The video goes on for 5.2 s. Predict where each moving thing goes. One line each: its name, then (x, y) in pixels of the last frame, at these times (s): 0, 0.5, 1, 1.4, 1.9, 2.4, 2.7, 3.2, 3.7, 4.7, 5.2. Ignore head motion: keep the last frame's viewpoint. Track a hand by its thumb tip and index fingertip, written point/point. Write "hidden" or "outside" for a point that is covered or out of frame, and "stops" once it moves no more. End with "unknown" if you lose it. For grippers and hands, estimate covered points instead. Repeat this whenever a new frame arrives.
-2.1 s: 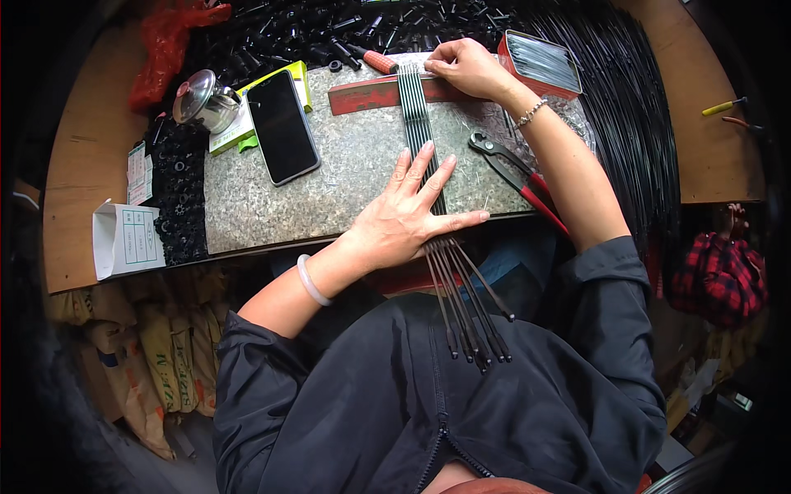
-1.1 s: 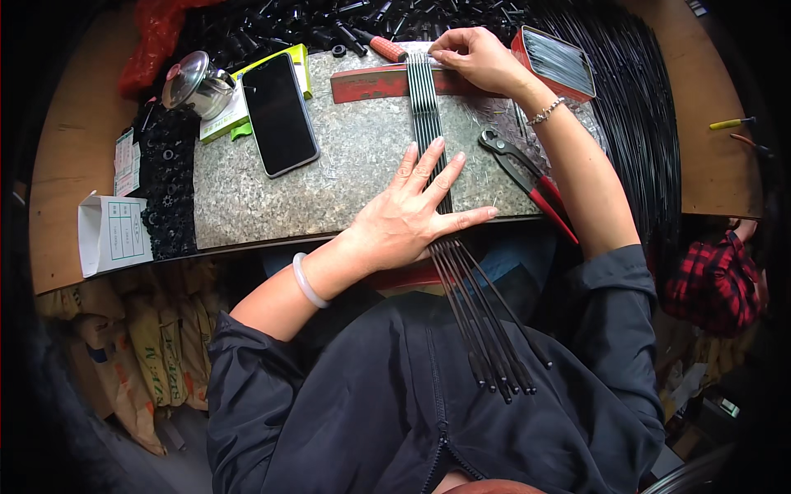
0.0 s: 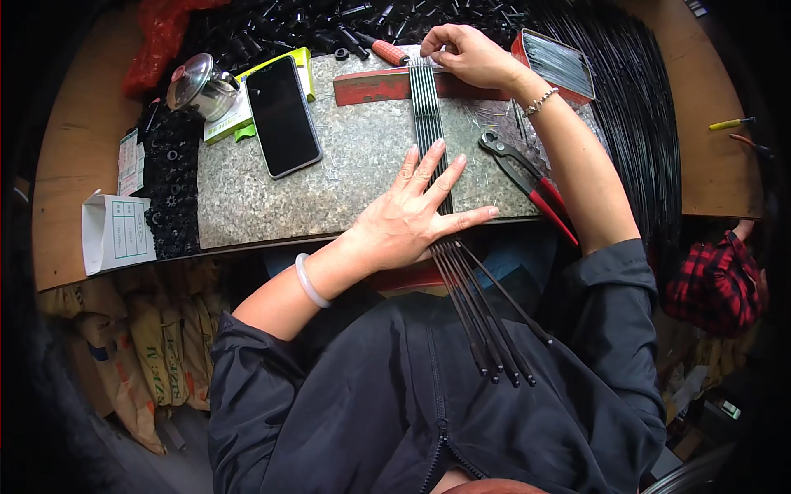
bundle of black umbrella ribs: (442, 216) (439, 207) (458, 239) (476, 266) (474, 277) (481, 287) (480, 285) (493, 315) (467, 241) (467, 295) (466, 324)
thin silver wire: hidden hidden hidden hidden (558, 305) (543, 317) (533, 329) (517, 341) (510, 233) hidden hidden
left hand: (447, 233)/(498, 211) (441, 238)/(498, 210) (495, 292)/(523, 224) (521, 286)/(546, 252) (507, 290)/(516, 265) (507, 297)/(516, 269) (495, 296)/(510, 270) (515, 317)/(527, 279) (402, 200)/(460, 144) (447, 358)/(448, 310) (598, 484)/(637, 232)
right hand: (429, 53)/(425, 51) (523, 33)/(525, 26) (555, 49)/(556, 45) (598, 176)/(606, 166) (585, 295)/(602, 311) (567, 313)/(583, 321) (553, 331)/(572, 327) (525, 350)/(556, 335) (443, 298)/(449, 235) (402, 319)/(405, 297) (423, 291)/(411, 286)

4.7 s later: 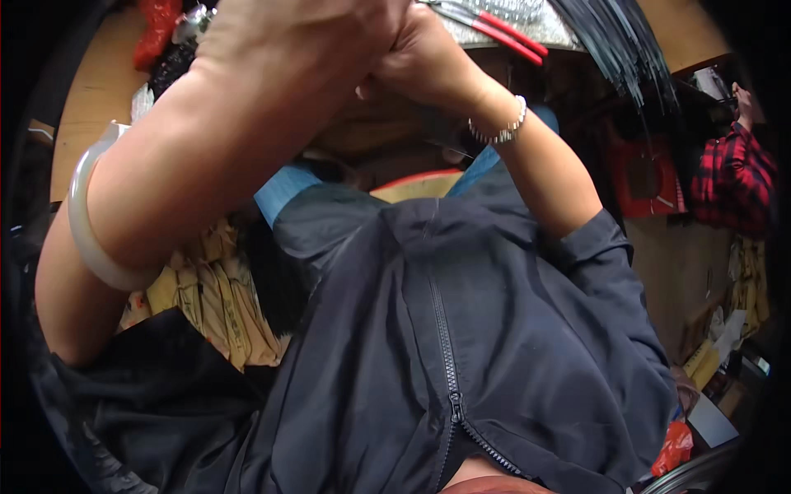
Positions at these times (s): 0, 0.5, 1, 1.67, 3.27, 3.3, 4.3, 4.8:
bundle of black umbrella ribs: (408, 51) (409, 63) (438, 172) hidden (433, 203) (433, 203) (434, 193) (433, 190)
thin silver wire: hidden hidden (462, 77) hidden (438, 80) (438, 80) (432, 75) (431, 73)
thin silver wire: hidden hidden (443, 60) hidden (411, 65) (412, 65) (417, 56) (415, 53)
slim black plastic runner tube: hidden hidden hidden hidden (365, 67) (365, 67) (393, 53) (395, 53)
black plastic umbrella top cap: hidden hidden hidden hidden (347, 80) (347, 79) (348, 62) (344, 85)
right hand: (340, 57)/(349, 59) (398, 119)/(388, 122) (439, 72)/(416, 102) unknown

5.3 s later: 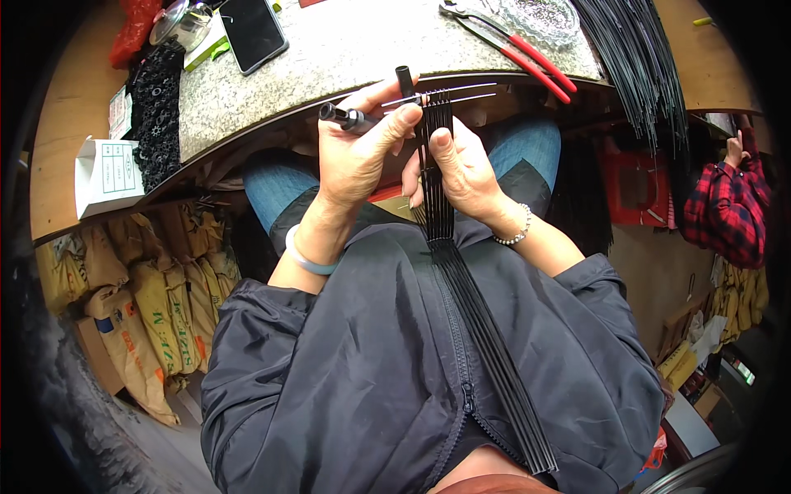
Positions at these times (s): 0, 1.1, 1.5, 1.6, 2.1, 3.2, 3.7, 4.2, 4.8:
bundle of black umbrella ribs: (441, 247) (445, 241) (444, 239) (443, 240) (446, 241) (447, 235) (450, 231) (447, 233) (473, 267)
thin silver wire: (445, 101) (429, 95) (426, 93) (425, 94) (428, 90) (433, 87) (440, 88) (432, 97) (487, 184)
thin silver wire: (440, 91) (425, 87) (416, 91) (413, 93) (411, 91) hidden hidden hidden hidden
slim black plastic runner tube: (407, 89) (409, 85) (408, 83) (405, 85) (416, 102) (415, 105) (423, 107) hidden hidden
black plastic umbrella top cap: (349, 119) (357, 96) (331, 70) (337, 52) (403, 49) (401, 47) (417, 48) (422, 59) (472, 168)
left hand: (416, 113)/(410, 82) (400, 105)/(411, 98) (352, 63)/(370, 49) (342, 37)/(367, 25) (396, 40)/(420, 38) (403, 64)/(430, 65) (416, 72)/(438, 60) (434, 113)/(441, 76) (452, 196)/(464, 154)
right hand: (440, 128)/(408, 132) (446, 106)/(397, 150) (437, 108)/(411, 168) (435, 109)/(411, 169) (441, 103)/(414, 163) (446, 107)/(416, 164) (454, 105)/(423, 164) (459, 109)/(428, 168) (485, 192)/(421, 177)

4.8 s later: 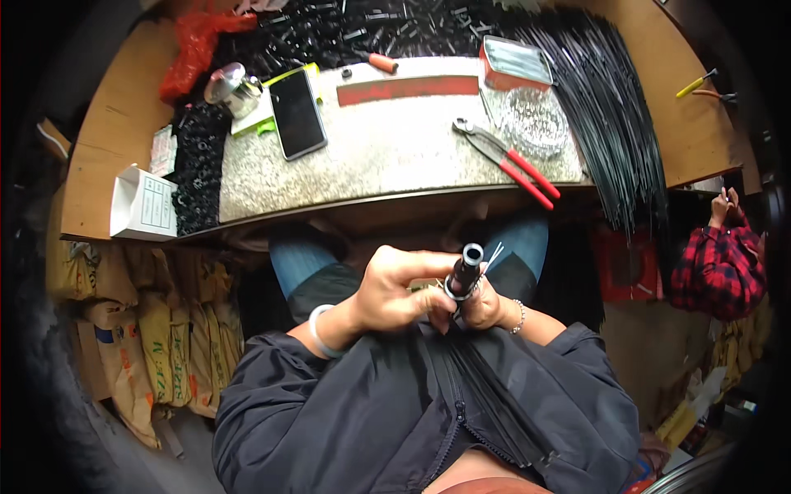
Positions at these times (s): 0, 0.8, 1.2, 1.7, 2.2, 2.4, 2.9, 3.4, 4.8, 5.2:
bundle of black umbrella ribs: (460, 346) (427, 181) (404, 202) (406, 213) (396, 215) (394, 215) (395, 215) (399, 211) (359, 188) (366, 200)
thin silver wire: (475, 284) (439, 210) (417, 170) (409, 172) (401, 174) (400, 172) (404, 172) (401, 178) (364, 171) (397, 201)
black plastic umbrella top cap: (465, 272) (432, 113) (415, 136) (410, 140) (400, 141) (398, 141) (398, 140) (388, 145) (332, 139) (363, 157)
left hand: (447, 295)/(459, 261) (384, 188)/(406, 135) (418, 179)/(413, 156) (409, 183)/(407, 160) (399, 185)/(397, 160) (405, 182)/(398, 154) (406, 182)/(395, 156) (402, 190)/(398, 163) (418, 190)/(425, 168) (417, 188)/(422, 180)
right hand: (473, 290)/(425, 273) (448, 174)/(403, 185) (425, 202)/(420, 193) (428, 201)/(418, 191) (413, 196)/(400, 188) (409, 199)/(401, 185) (413, 195)/(400, 187) (411, 200)/(404, 190) (370, 255)/(381, 223) (384, 242)/(416, 180)

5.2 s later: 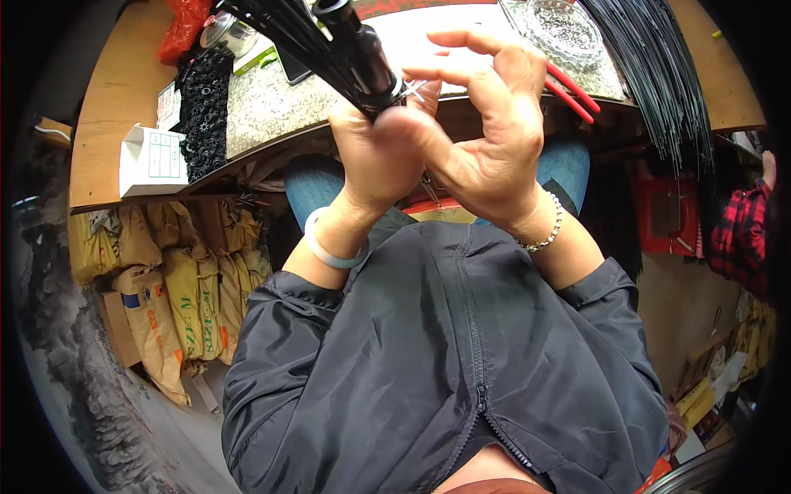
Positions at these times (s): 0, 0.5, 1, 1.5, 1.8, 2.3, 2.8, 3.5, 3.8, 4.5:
bundle of black umbrella ribs: (368, 99) (369, 103) (341, 100) (347, 93) (353, 89) (352, 93) (357, 110) (357, 113) (358, 106) (342, 99)
thin silver wire: (402, 93) (390, 80) (346, 80) (358, 62) (365, 55) (363, 62) (373, 87) (376, 88) (376, 87) (332, 66)
black plastic umbrella top cap: (361, 52) (349, 49) (300, 53) (317, 37) (326, 31) (326, 33) (334, 54) (338, 54) (339, 53) (300, 41)
red-handled pincers: (554, 77) (554, 77) (528, 61) (515, 102) (487, 103) (480, 114) (465, 175) (462, 174) (458, 150) (504, 90)
left hand: (428, 81)/(433, 73) (424, 70)/(433, 71) (398, 64)/(408, 50) (385, 60)/(393, 40) (390, 62)/(404, 48) (390, 72)/(398, 44) (411, 80)/(393, 124) (412, 83)/(417, 57) (412, 84)/(417, 57) (401, 63)/(413, 36)
right hand: (386, 137)/(419, 60) (416, 115)/(430, 110) (549, 82)/(567, 86) (552, 152)/(554, 114) (539, 155)/(544, 110) (535, 163)/(543, 123) (530, 292)/(510, 233) (508, 261)/(477, 200) (509, 199)/(475, 146) (526, 167)/(530, 142)

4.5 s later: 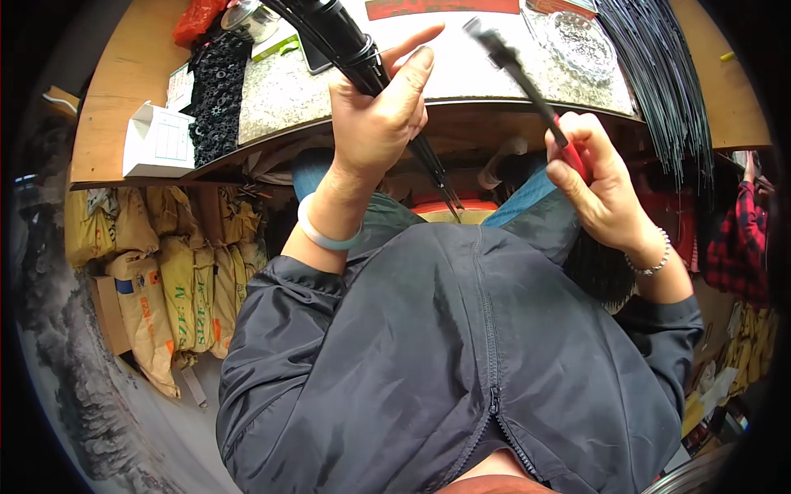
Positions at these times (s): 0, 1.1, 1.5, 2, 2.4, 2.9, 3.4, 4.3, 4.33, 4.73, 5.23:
bundle of black umbrella ribs: (372, 89) (380, 97) (384, 91) (395, 110) (398, 113) (405, 106) (409, 107) (385, 89) (386, 93) (402, 97) (435, 105)
thin silver wire: (366, 56) (394, 73) (402, 69) (417, 89) (418, 95) (422, 90) (428, 93) (401, 85) (401, 83) (421, 92) (459, 110)
black plastic umbrella top cap: (336, 27) (367, 37) (379, 32) (391, 49) (392, 51) (409, 46) (417, 51) (377, 50) (378, 49) (404, 52) (454, 62)
red-handled pincers: (531, 94) (529, 65) (524, 106) (503, 175) (507, 181) (504, 152) (503, 144) (576, 32) (574, 30) (623, 22) (502, 142)
left hand: (435, 60)/(446, 36) (430, 65)/(436, 53) (428, 69)/(436, 51) (453, 79)/(459, 78) (461, 81)/(466, 54) (464, 79)/(472, 56) (458, 80)/(462, 59) (440, 75)/(443, 59) (441, 75)/(444, 60) (465, 82)/(473, 73) (507, 115)/(513, 94)
right hand: (544, 168)/(549, 144) (530, 126)/(538, 90) (560, 147)/(571, 114) (555, 303)/(538, 246) (541, 284)/(512, 240) (524, 213)/(516, 139) (532, 182)/(519, 194) (582, 51)/(595, 48) (584, 49)/(597, 46) (578, 34)/(565, 40) (524, 95)/(523, 77)

